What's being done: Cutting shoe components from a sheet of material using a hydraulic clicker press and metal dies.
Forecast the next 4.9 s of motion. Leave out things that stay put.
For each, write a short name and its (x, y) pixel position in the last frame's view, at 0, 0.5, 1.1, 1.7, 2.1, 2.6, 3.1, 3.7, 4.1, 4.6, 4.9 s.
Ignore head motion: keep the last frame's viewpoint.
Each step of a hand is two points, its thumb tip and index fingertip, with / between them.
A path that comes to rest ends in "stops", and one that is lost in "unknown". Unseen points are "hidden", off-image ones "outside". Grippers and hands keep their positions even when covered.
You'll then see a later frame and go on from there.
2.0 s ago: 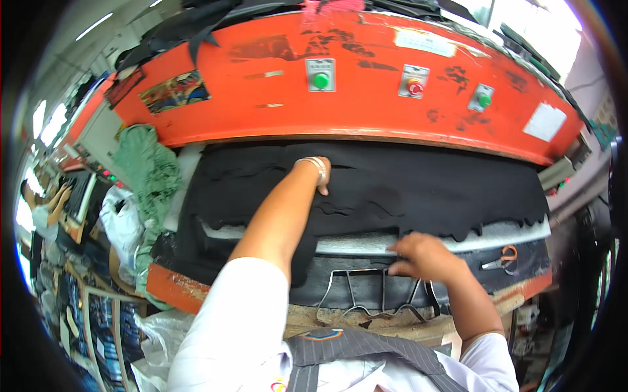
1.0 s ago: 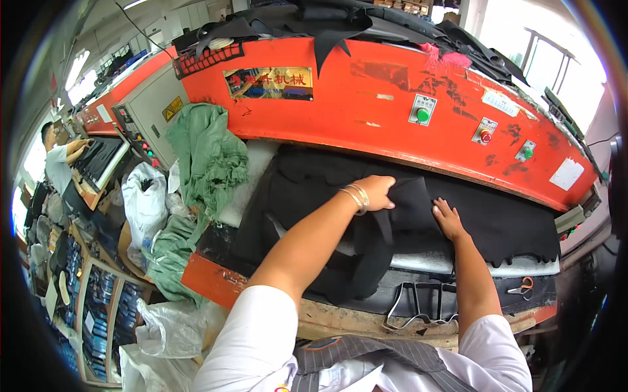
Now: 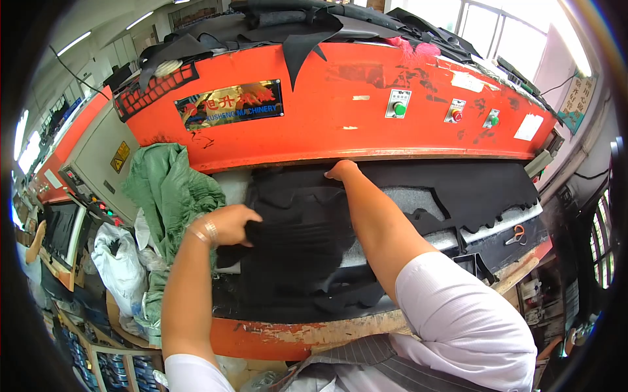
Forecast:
stack of black cut fabric pieces: (289, 240) (311, 224) (314, 227) (212, 248) (158, 354) outside outside outside outside outside outside
small stack of black cut fabric pieces: (314, 177) (307, 180) (307, 181) (305, 179) (221, 225) outside outside outside outside hidden outside
left hand: (249, 244)/(256, 228) (291, 232)/(288, 209) (292, 235)/(284, 216) (218, 274)/(202, 259) (170, 369)/(149, 363) outside outside outside outside outside outside
right hand: (326, 176)/(336, 170) (322, 184)/(337, 177) (329, 179)/(342, 175) (330, 177)/(336, 173) (239, 262)/(232, 251) outside outside outside outside outside outside

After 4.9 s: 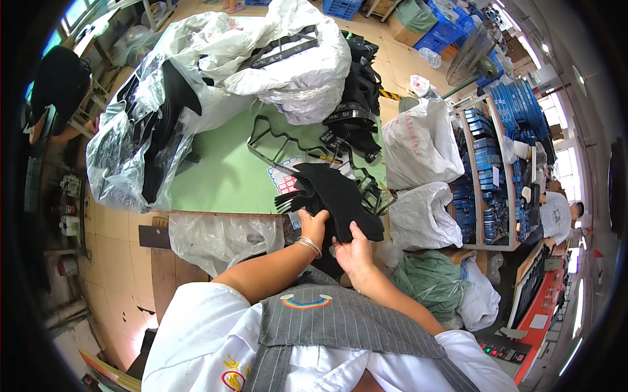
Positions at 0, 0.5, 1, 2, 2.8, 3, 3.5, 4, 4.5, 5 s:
stack of black cut fabric pieces: (322, 201) (322, 184) (306, 227) (297, 255) (282, 198) (269, 225) (281, 222) (319, 226) (338, 233) (364, 196)
left hand: (329, 209)/(308, 208) (312, 219)/(297, 183) (287, 257)/(281, 213) (292, 250)/(285, 242) (271, 221)/(268, 206) (245, 217)/(269, 208) (267, 230)/(264, 222) (265, 244)/(268, 241) (246, 240)/(240, 233) (187, 196)/(189, 193)
right hand: (354, 222)/(348, 219) (323, 249)/(329, 247) (402, 163)/(425, 158) (331, 270)/(320, 263) (301, 194)/(289, 200) (280, 204)/(275, 208) (292, 223)/(289, 217) (334, 230)/(331, 221) (353, 244)/(348, 237) (378, 209)/(369, 205)

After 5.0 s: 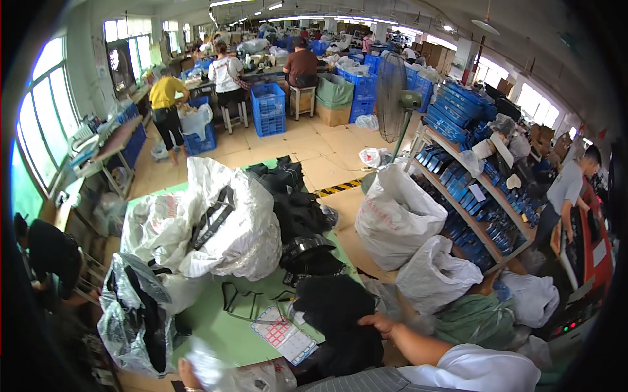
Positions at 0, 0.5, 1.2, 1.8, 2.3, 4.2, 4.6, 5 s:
stack of black cut fabric pieces: (339, 318) (288, 310) (280, 322) (273, 322) (308, 314) (274, 314) (314, 305) (336, 281)
clear plastic bag: (208, 365) (272, 367) (238, 374) (217, 340) (218, 335) (239, 337) (180, 309) (220, 314)
left hand: (195, 359)/(195, 356) (283, 342)/(286, 323) (231, 342)/(231, 339) (193, 337)/(228, 333) (163, 325)/(165, 323) (212, 328)/(234, 333) (152, 290)/(155, 288) (211, 305)/(218, 311)
right hand: (357, 323)/(349, 322) (312, 319)/(294, 305) (296, 328)/(286, 321) (291, 334)/(274, 319) (337, 322)/(315, 299) (296, 324)/(279, 300) (338, 310)/(322, 294) (358, 297)/(342, 263)

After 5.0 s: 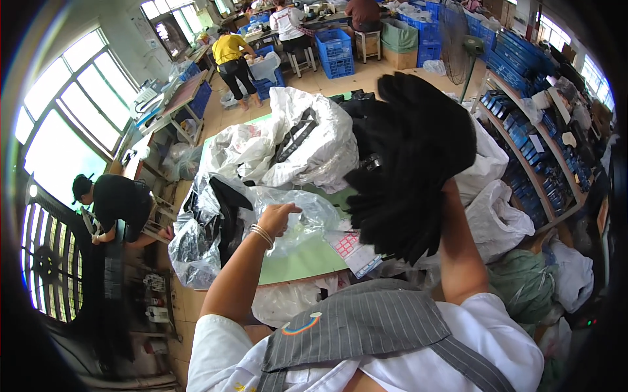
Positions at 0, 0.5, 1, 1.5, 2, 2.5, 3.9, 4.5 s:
stack of black cut fabric pieces: (410, 167) (320, 240) (352, 241) (357, 198) (336, 246) (324, 240) (335, 246) (314, 260)
clear plastic bag: (299, 216) (303, 201) (307, 183) (304, 197) (278, 223) (308, 208) (333, 233) (314, 258)
left hand: (292, 206)/(297, 213) (316, 221)/(316, 203) (307, 234)/(307, 225) (313, 227)/(313, 216) (303, 210)/(306, 208) (347, 249)/(349, 231) (315, 228)/(309, 217) (265, 243)/(274, 247)
right hand: (428, 181)/(415, 154) (345, 246)/(327, 229) (349, 214)/(342, 204) (353, 203)/(347, 194) (340, 224)/(331, 224) (330, 224)/(324, 211) (331, 209)/(330, 196) (328, 265)/(310, 248)

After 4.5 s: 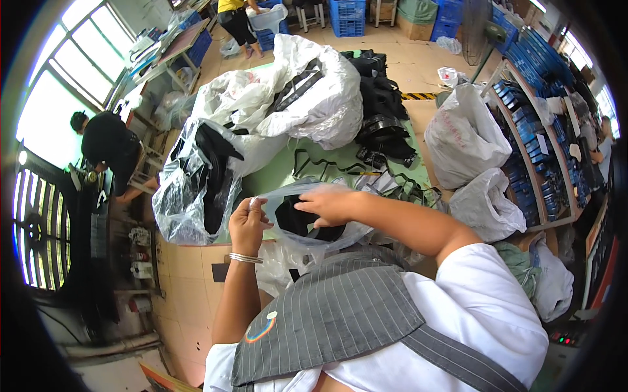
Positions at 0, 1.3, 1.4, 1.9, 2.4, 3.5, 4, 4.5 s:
stack of black cut fabric pieces: (306, 220) hidden hidden hidden (312, 153) (348, 203) (343, 215) (306, 222)
clear plastic bag: (306, 218) (284, 260) (257, 264) (329, 238) (314, 140) (344, 196) (341, 206) (306, 222)
left hand: (254, 198)/(264, 202) (274, 248)/(276, 244) (274, 247)/(283, 229) (335, 204)/(351, 209) (288, 115)/(292, 109) (310, 171)/(315, 169) (304, 203)/(304, 198) (293, 227)/(300, 222)
right hand: (320, 226)/(302, 206) (288, 271)/(274, 224) (261, 277)/(259, 252) (331, 204)/(338, 207) (360, 144)/(353, 154) (309, 183)/(306, 172) (313, 205)/(313, 192) (296, 235)/(300, 231)

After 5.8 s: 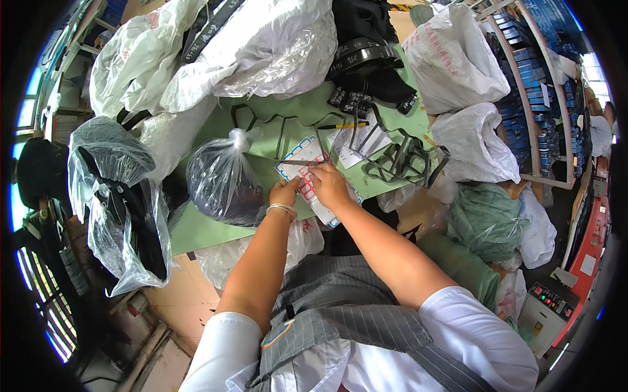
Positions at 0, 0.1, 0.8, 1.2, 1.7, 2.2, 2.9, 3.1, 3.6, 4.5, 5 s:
stack of black cut fabric pieces: (224, 186) (224, 186) (224, 186) (224, 186) (224, 186) (221, 208) (325, 250) (362, 262) (498, 227) hidden hidden
clear plastic bag: (224, 181) (224, 181) (224, 181) (224, 181) (224, 181) (217, 209) (319, 250) (359, 260) (501, 230) hidden hidden
sheet of red and blue labels: (316, 181) (315, 183) (326, 191) (323, 191) (319, 189) (318, 188) (322, 190) stops
small red-bordered sticker: hidden hidden (307, 196) (307, 196) hidden hidden (300, 221) (355, 215) (488, 193) hidden hidden
left hand: (299, 180)/(295, 184) (300, 182)/(296, 184) (310, 193)/(310, 188) (309, 193)/(309, 188) (256, 178)/(238, 155) (185, 221)/(185, 215) (263, 203)/(272, 201) (296, 201)/(302, 200) (462, 211)/(460, 175) (267, 276)/(265, 274) (266, 161)/(269, 154)
right hand: (313, 175)/(310, 169) (313, 175)/(310, 169) (312, 184)/(313, 184) (314, 183)/(315, 180) (319, 174)/(320, 174) (321, 201)/(318, 203) (352, 297)/(368, 257) (332, 292)/(328, 247) (468, 225)/(483, 205) (379, 193)/(376, 177) (380, 278)/(385, 269)

